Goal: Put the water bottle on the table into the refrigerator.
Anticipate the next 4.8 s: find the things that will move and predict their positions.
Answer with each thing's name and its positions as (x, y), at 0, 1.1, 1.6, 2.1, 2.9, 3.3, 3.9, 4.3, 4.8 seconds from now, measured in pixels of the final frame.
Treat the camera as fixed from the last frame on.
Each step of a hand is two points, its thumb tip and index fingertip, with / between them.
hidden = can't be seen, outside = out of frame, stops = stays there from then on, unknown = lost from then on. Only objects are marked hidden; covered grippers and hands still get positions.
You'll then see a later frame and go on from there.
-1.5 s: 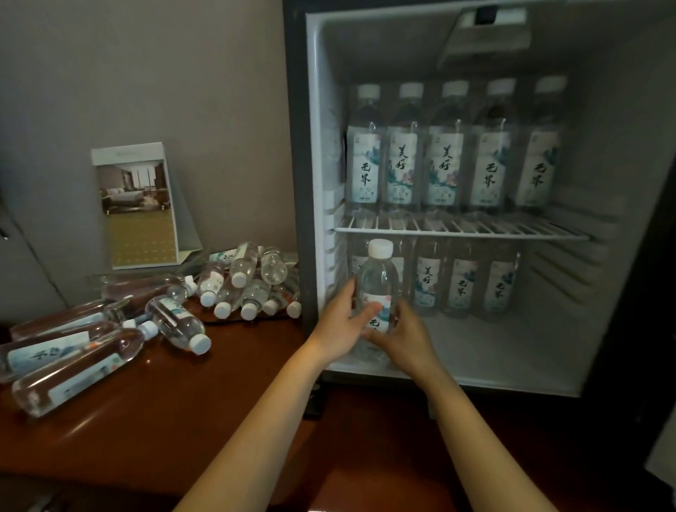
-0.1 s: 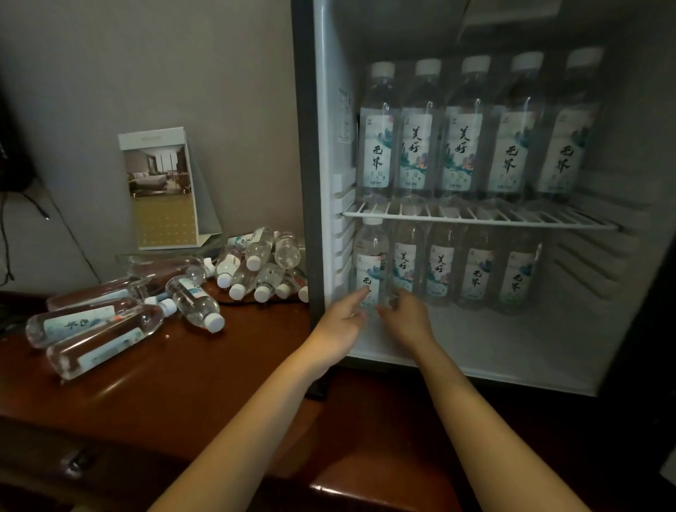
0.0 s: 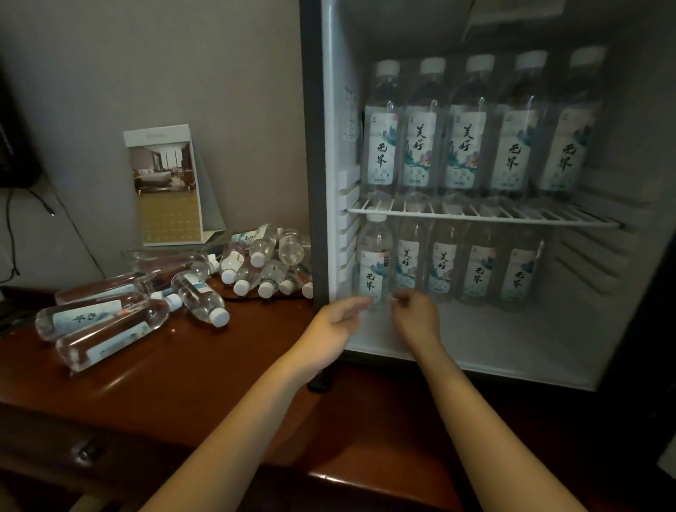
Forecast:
clear water bottle with white cap and colorful label: (116, 334) (122, 328) (147, 340) (197, 347) (260, 345) (364, 312) (425, 278) (414, 266) (409, 267)
left hand: (358, 315)/(373, 295) (135, 339)/(106, 313) (158, 331)/(149, 349) (211, 389)/(184, 358) (283, 386)/(261, 329) (379, 353)/(357, 294) (434, 305)/(420, 269) (393, 296)/(394, 269) (387, 302)/(391, 276)
right hand: (394, 301)/(395, 291) (220, 354)/(205, 358) (221, 357)/(206, 360) (214, 348)/(210, 342) (261, 360)/(275, 313) (361, 337)/(378, 291) (423, 297)/(437, 273) (409, 285)/(422, 274) (409, 288)/(423, 276)

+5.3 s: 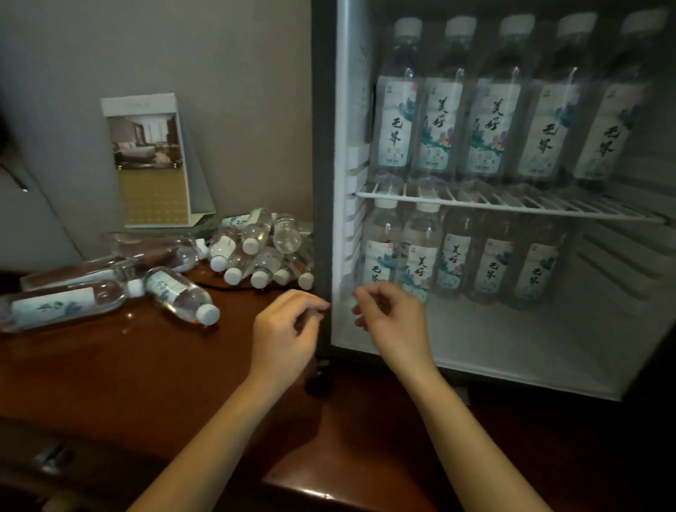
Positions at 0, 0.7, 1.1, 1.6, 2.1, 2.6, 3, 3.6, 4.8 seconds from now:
clear water bottle with white cap and teal label: (181, 296) (173, 294) (202, 291) (200, 302) (222, 311) (273, 303) (421, 295) (482, 283) (460, 265)
left hand: (311, 309)/(327, 305) (168, 326)/(173, 297) (184, 324)/(166, 284) (222, 325)/(208, 302) (204, 307)/(222, 309) (252, 316)/(263, 283) (410, 312)/(412, 278) (462, 296)/(468, 261) (438, 313)/(447, 278)
right hand: (356, 291)/(350, 299) (186, 315)/(204, 300) (230, 277)/(238, 258) (196, 267)/(202, 251) (226, 310)/(230, 279) (284, 326)/(290, 268) (425, 326)/(440, 276) (482, 305)/(502, 266) (453, 293)/(469, 264)

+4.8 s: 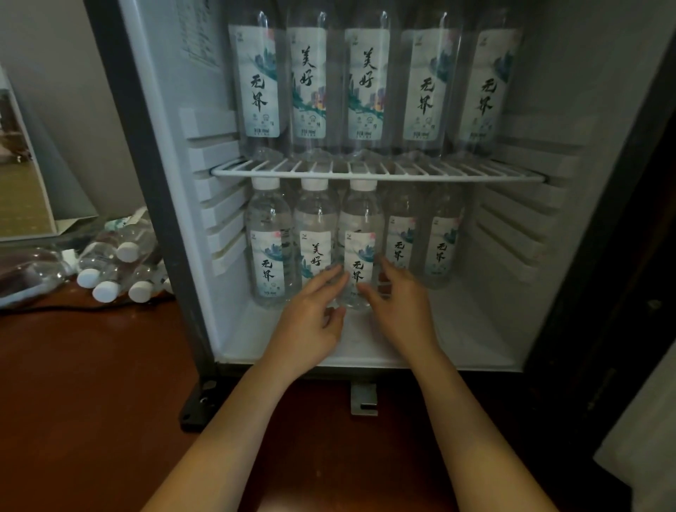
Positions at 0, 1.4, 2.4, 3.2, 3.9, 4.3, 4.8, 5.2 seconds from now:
clear water bottle with white cap and teal label: outside outside outside outside (118, 368) (106, 377) (189, 369) (400, 294)
left hand: (342, 305)/(348, 264) outside/(20, 372) outside outside (92, 377)/(114, 365) (82, 385)/(124, 377) (185, 369)/(214, 344) (387, 298)/(386, 267)
right hand: (357, 280)/(373, 246) (45, 343)/(45, 352) (19, 337)/(11, 348) (22, 372)/(27, 374) (86, 442)/(133, 345) (75, 462)/(117, 344) (185, 440)/(221, 315) (370, 338)/(411, 262)

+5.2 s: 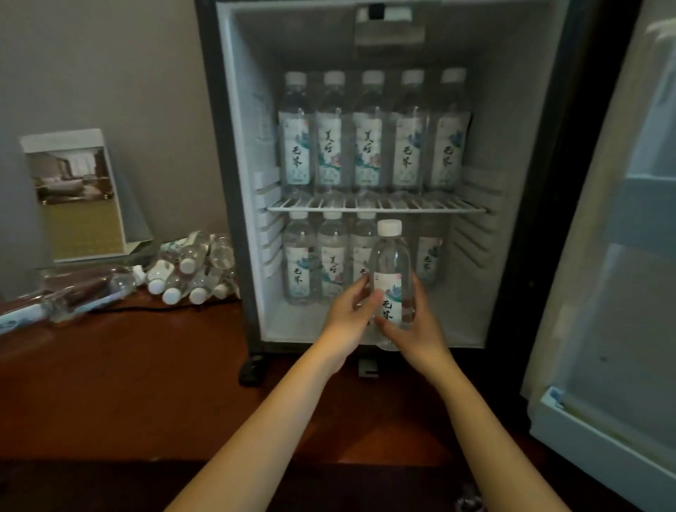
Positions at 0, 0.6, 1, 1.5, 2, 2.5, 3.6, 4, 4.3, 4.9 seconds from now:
clear water bottle with white cap and teal label: (390, 286) (399, 261) stops
clear water bottle with white cap and teal label: (21, 315) (21, 315) (21, 315) (21, 315) (21, 315) (21, 315) (5, 318) (1, 329) outside (152, 310)
left hand: (382, 289)/(382, 270) (376, 289)/(378, 269) (370, 298)/(384, 265) (363, 310)/(387, 278) (362, 305)/(385, 295) (256, 325)/(280, 316) outside (5, 342)/outside outside (133, 340)/(147, 322)
right hand: (371, 317)/(399, 267) (384, 289)/(401, 264) (386, 284)/(413, 257) (386, 282)/(412, 258) (412, 286)/(409, 285) (290, 308)/(279, 305) (128, 320)/(118, 319) (103, 325)/(90, 324) (110, 329)/(93, 329) (143, 322)/(153, 297)

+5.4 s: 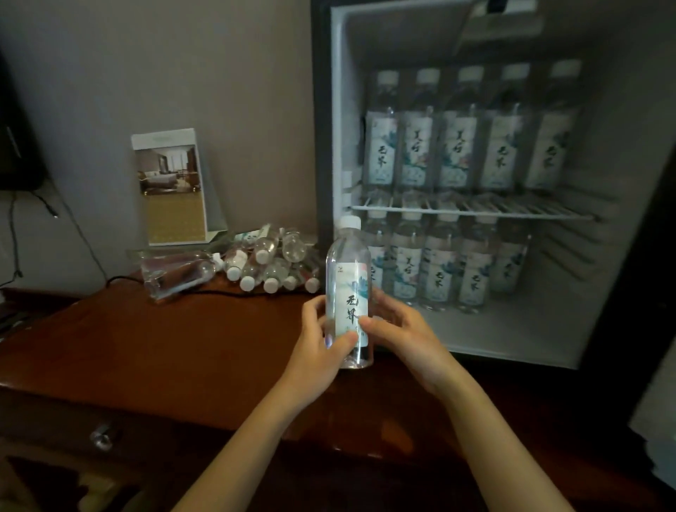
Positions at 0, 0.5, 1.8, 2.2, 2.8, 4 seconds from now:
clear water bottle with white cap and teal label: (350, 295) (469, 294) (528, 272) (526, 267) (528, 267) (515, 271)
left hand: (360, 335)/(339, 299) (460, 332)/(438, 293) (468, 314)/(491, 281) (478, 325)/(499, 284) (487, 327)/(497, 283) (292, 316)/(310, 301)
right hand: (356, 321)/(356, 286) (454, 330)/(474, 282) (515, 300)/(533, 281) (522, 301)/(525, 284) (527, 303)/(531, 282) (371, 304)/(365, 299)

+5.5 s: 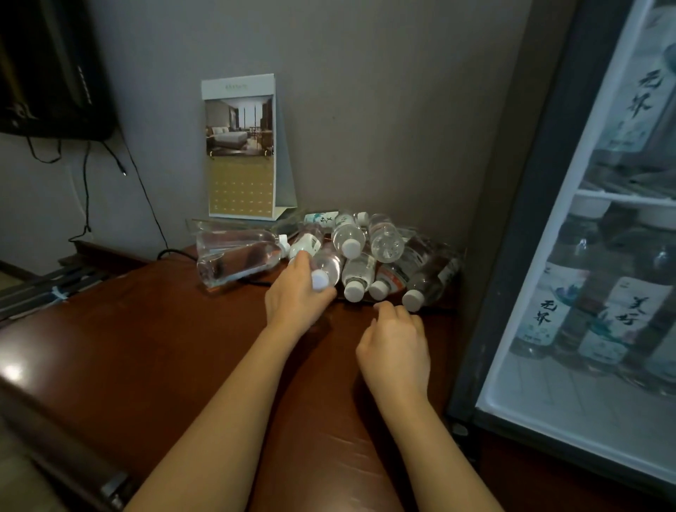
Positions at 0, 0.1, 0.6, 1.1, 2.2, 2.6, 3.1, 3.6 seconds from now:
clear water bottle with white cap and colorful label: (326, 265) (320, 264) (314, 271) (333, 302) outside hidden hidden hidden
left hand: (328, 284)/(312, 272) (331, 257)/(313, 245) (280, 204)/(283, 219) (337, 237)/(337, 239) outside unknown
right hand: (376, 318)/(377, 302) (376, 317)/(377, 300) (319, 325)/(358, 268) (311, 347)/(347, 304) outside/(521, 431) unknown

